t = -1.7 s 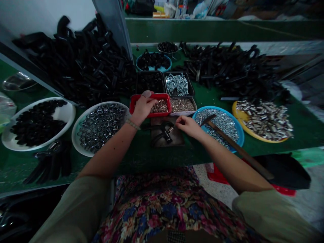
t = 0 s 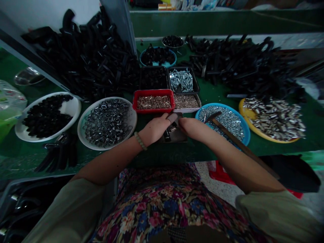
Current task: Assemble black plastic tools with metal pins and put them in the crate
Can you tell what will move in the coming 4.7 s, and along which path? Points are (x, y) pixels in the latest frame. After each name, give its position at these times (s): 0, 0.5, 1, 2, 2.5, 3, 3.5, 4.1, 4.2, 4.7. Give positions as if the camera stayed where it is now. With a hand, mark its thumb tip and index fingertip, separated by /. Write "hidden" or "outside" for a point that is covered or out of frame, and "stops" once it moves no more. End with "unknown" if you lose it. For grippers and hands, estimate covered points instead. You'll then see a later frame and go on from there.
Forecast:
black plastic plier-shaped tool: (170, 130) (169, 130) (168, 131) (171, 129) (176, 124) (175, 125) (174, 126) stops
wooden-handled hammer: (238, 142) (238, 142) (238, 142) (205, 131) (239, 131) (242, 141) stops
left hand: (169, 125)/(177, 117) (167, 124)/(171, 122) (163, 135)/(166, 127) (164, 135)/(169, 127) (170, 124)/(173, 124) (184, 100)/(182, 102) (184, 96)/(185, 98) (185, 96)/(186, 98) (185, 96)/(187, 97) (177, 107)/(178, 108)
right hand: (181, 127)/(179, 128) (179, 126)/(176, 126) (178, 126)/(177, 126) (192, 130)/(187, 123) (221, 119)/(223, 113) (189, 100)/(189, 100) (178, 116)/(176, 117) (175, 117)/(175, 117) stops

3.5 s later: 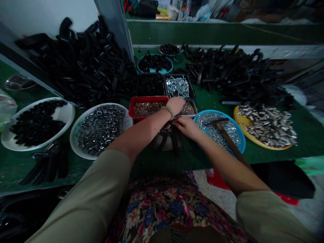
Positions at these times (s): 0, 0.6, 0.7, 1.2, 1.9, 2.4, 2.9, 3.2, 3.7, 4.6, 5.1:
wooden-handled hammer: (235, 148) (235, 148) (235, 148) (235, 148) (235, 148) (235, 148) (235, 148) (235, 148) (235, 148) (199, 135) (200, 140)
small red-handled pin tool: (200, 131) (200, 131) (200, 131) (200, 131) (190, 131) (202, 132) (202, 132) (202, 132) (201, 133) hidden hidden
left hand: (181, 103)/(182, 105) (181, 103)/(183, 105) (182, 104)/(184, 104) (173, 115)/(174, 116) (165, 131)/(167, 130) (157, 125)/(157, 125) (158, 127)/(159, 126) (168, 131)/(169, 131) (171, 134)/(168, 133) (167, 142)/(170, 135) (165, 125)/(165, 118)
right hand: (175, 124)/(173, 125) (172, 124)/(171, 124) (172, 124)/(172, 124) (173, 126)/(171, 125) (184, 129)/(180, 125) (176, 134)/(176, 132) (177, 132)/(176, 131) (177, 128)/(176, 125) (199, 136)/(197, 133) (195, 137)/(192, 126) (194, 141)/(192, 127)

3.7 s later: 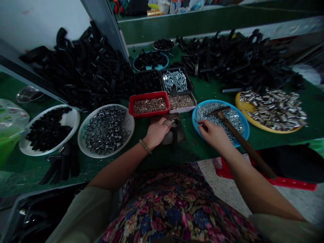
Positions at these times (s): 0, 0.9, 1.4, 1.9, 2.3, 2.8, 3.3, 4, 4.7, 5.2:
wooden-handled hammer: (241, 139) (199, 124) (204, 128) (208, 129) (205, 131) (206, 134) (204, 137) (189, 135) (230, 132) (230, 132)
left hand: (170, 127)/(168, 127) (168, 135)/(170, 129) (163, 118)/(163, 112) (178, 99)/(179, 101) (179, 96)/(180, 97) (172, 124)/(173, 124) (171, 131)/(173, 129) (161, 145)/(165, 137) (60, 112)/(62, 109) (65, 115)/(64, 112)
right hand: (199, 126)/(197, 124) (194, 127)/(190, 117) (192, 130)/(190, 118) (204, 130)/(203, 120) (201, 132)/(201, 123) (203, 134)/(201, 124) (201, 137)/(199, 128) (188, 139)/(186, 129) unknown

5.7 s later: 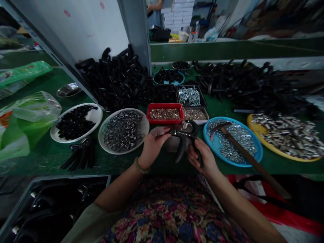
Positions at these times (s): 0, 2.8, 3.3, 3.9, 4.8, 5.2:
silver metal plunger rod: hidden hidden hidden hidden (184, 116) (180, 137)
small black plastic sleeve: hidden hidden hidden hidden (174, 115) (176, 134)

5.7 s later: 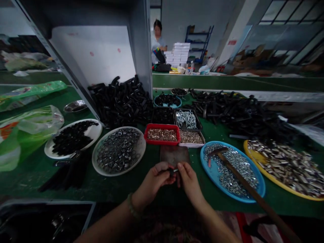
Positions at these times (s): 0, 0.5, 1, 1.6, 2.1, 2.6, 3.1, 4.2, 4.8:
silver metal plunger rod: (175, 171) (174, 166) (186, 166) (225, 175) (188, 173) (169, 173) (171, 174) (176, 168) (178, 160)
small black plastic sleeve: (171, 172) (175, 174) (190, 176) (227, 185) (194, 182) (175, 180) (178, 181) (181, 173) (183, 165)
left hand: (171, 174)/(173, 171) (135, 144)/(136, 145) (187, 174)/(186, 161) (215, 162)/(215, 163) (188, 168)/(188, 166) (169, 169)/(172, 169) (170, 171)/(171, 173) (166, 153)/(173, 150) (116, 108)/(115, 105)
right hand: (177, 168)/(175, 170) (177, 174)/(176, 171) (194, 183)/(186, 171) (232, 188)/(225, 180) (197, 184)/(190, 178) (179, 180)/(174, 176) (182, 182)/(175, 177) (182, 171)/(180, 168) (184, 166)/(182, 163)

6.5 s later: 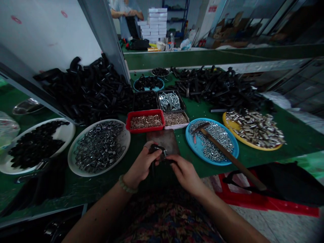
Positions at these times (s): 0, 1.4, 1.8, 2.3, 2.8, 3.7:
silver metal plunger rod: (164, 154) hidden (164, 147) stops
black plastic curved handle: (154, 155) (161, 147) (160, 149) (160, 147) (161, 146) (162, 146)
left hand: (162, 151)/(157, 146) (160, 154)/(167, 141) (160, 155)/(163, 141) (162, 154)/(160, 140) (162, 153)/(160, 138) (162, 151)/(166, 142)
right hand: (172, 163)/(166, 159) (153, 121)/(155, 121) (155, 116)/(153, 116) (167, 139)/(166, 141) (184, 137)/(184, 128) (205, 138)/(205, 131)

